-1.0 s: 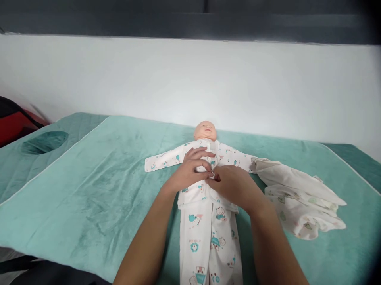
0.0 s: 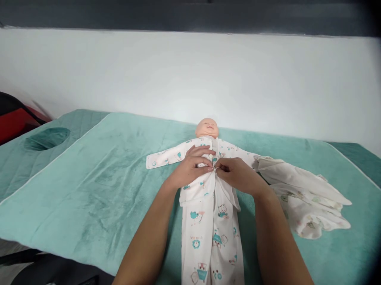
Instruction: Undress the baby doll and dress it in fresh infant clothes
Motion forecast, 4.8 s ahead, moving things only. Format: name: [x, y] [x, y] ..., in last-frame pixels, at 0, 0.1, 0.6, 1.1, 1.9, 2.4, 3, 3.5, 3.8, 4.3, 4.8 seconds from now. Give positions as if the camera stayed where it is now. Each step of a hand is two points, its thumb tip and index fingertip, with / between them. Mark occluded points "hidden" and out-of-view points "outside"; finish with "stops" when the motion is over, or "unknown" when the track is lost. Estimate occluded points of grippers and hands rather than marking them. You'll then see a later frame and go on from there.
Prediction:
teal-print baby shirt: [210, 174] [211, 174] [210, 174] [210, 170] [214, 166] [207, 166] [220, 167] [240, 170] [246, 164] [237, 174] [179, 175]
left hand: [213, 169]/[214, 172] [214, 168]/[214, 172] [214, 168]/[214, 172] [207, 159]/[206, 164] [205, 156]/[207, 147] [179, 148]/[180, 142] [185, 146]/[187, 141] [184, 149]/[188, 143] [183, 148]/[187, 143] [175, 146]/[178, 145] [176, 146]/[179, 145]
right hand: [221, 170]/[221, 177] [220, 170]/[220, 175] [217, 166]/[217, 171] [216, 161]/[223, 167] [255, 171]/[272, 158] [248, 174]/[261, 162] [220, 148]/[224, 154] [264, 153]/[262, 154] [225, 152]/[219, 146] [238, 148]/[235, 151] [184, 151]/[183, 152]

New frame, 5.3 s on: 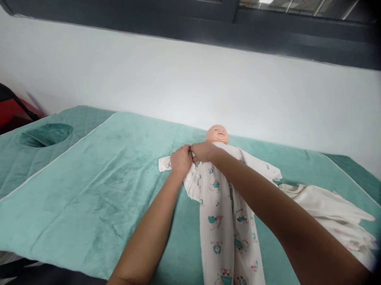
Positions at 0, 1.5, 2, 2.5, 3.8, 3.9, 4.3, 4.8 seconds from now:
baby doll: [223, 152] [224, 158] [226, 154] [228, 156] [210, 152] [208, 151] [213, 151] [228, 156]
teal-print baby shirt: [192, 180] [204, 182] [285, 192] [281, 190] [275, 184] [273, 184] [272, 183] [277, 185]
left hand: [188, 151]/[191, 148] [189, 163]/[187, 156] [197, 163]/[204, 153] [250, 166]/[246, 151] [231, 158]/[232, 152] [229, 156]/[229, 151] [236, 156]/[233, 150] [250, 164]/[248, 157]
right hand: [196, 160]/[196, 159] [225, 149]/[219, 148] [254, 158]/[254, 159] [256, 160]/[258, 162] [265, 157]/[271, 161] [266, 157]/[272, 161] [267, 155]/[270, 161] [281, 152]/[275, 155]

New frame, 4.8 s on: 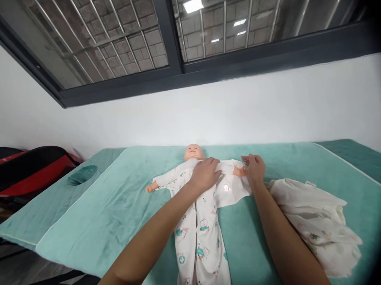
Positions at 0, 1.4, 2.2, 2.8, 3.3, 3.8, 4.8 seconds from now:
baby doll: [191, 169] [199, 172] stops
teal-print baby pants: [199, 231] [194, 219] [197, 226] [197, 224] [199, 227] [195, 216] [196, 218]
left hand: [218, 171]/[218, 165] [182, 181]/[185, 169] [185, 193]/[182, 186] [179, 180]/[176, 189] [182, 198]/[178, 194] [180, 184]/[181, 182] [181, 191]/[178, 194]
right hand: [251, 155]/[248, 158] [207, 176]/[215, 179] [208, 193]/[217, 188] [213, 187]/[217, 189] [213, 201]/[211, 189] [213, 188]/[214, 186] [209, 195]/[212, 197]

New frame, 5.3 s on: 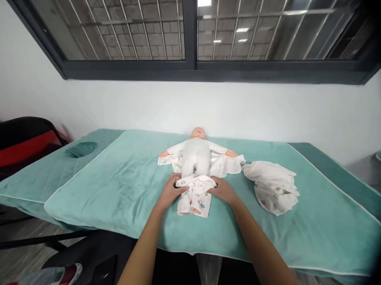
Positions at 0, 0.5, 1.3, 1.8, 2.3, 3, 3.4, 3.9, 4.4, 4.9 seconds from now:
baby doll: [196, 155] [196, 155] [196, 155] [196, 155] [196, 155] [199, 160] [181, 150] [142, 152] stops
teal-print baby shirt: [218, 165] [218, 165] [218, 165] [218, 165] [218, 165] [218, 165] [218, 165] [218, 165] [201, 168] [211, 174]
teal-print baby pants: [195, 194] [196, 199] [197, 230] [191, 147] [176, 174] [169, 187] [169, 187] [169, 187] [166, 195] [189, 173]
left hand: [188, 188]/[183, 184] [188, 207]/[184, 183] [173, 235]/[179, 219] [178, 93]/[174, 79] unknown
right hand: [207, 190]/[209, 188] [205, 224]/[208, 186] [223, 234]/[213, 224] [212, 112]/[216, 115] [200, 132]/[209, 130] [197, 139]/[202, 139] [181, 130]/[183, 130] [149, 135]/[155, 131] [193, 152]/[199, 153] [187, 148]/[192, 147]

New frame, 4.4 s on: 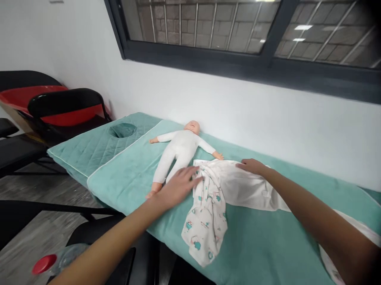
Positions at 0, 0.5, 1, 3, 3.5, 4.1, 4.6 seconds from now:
teal-print baby shirt: [245, 188] [320, 238] [350, 282] hidden hidden hidden hidden
teal-print baby pants: [206, 212] [275, 219] [336, 231] hidden hidden hidden hidden
plain white baby top: [357, 228] [357, 228] [357, 228] [356, 235] [351, 232] [299, 184] [250, 186]
left hand: [186, 182]/[200, 176] [259, 177]/[264, 153] [367, 271]/[338, 197] [208, 253]/[209, 243] [261, 194]/[260, 187] [262, 194]/[261, 179] [255, 186]/[253, 175]
right hand: [236, 164]/[241, 167] [303, 193]/[289, 183] [359, 238]/[333, 217] [322, 234]/[322, 223] [342, 239]/[323, 219] [326, 164]/[315, 162] [271, 189]/[262, 186]

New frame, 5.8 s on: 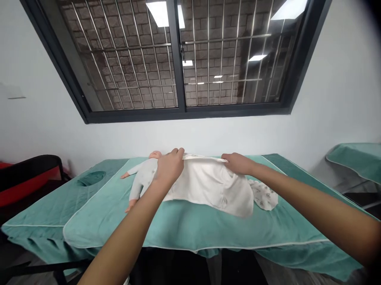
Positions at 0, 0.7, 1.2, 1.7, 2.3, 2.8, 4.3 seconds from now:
plain white baby top: [205, 182] [200, 188] [202, 181] stops
left hand: [176, 160]/[181, 157] [176, 171]/[176, 170] [194, 174]/[195, 171] [198, 175]/[195, 167] [196, 174]/[194, 169] [194, 173]/[192, 166] [197, 199]/[198, 194]
right hand: [225, 164]/[222, 165] [234, 174]/[228, 172] [218, 170]/[217, 168] [205, 174]/[205, 166] [204, 174]/[206, 168] unknown

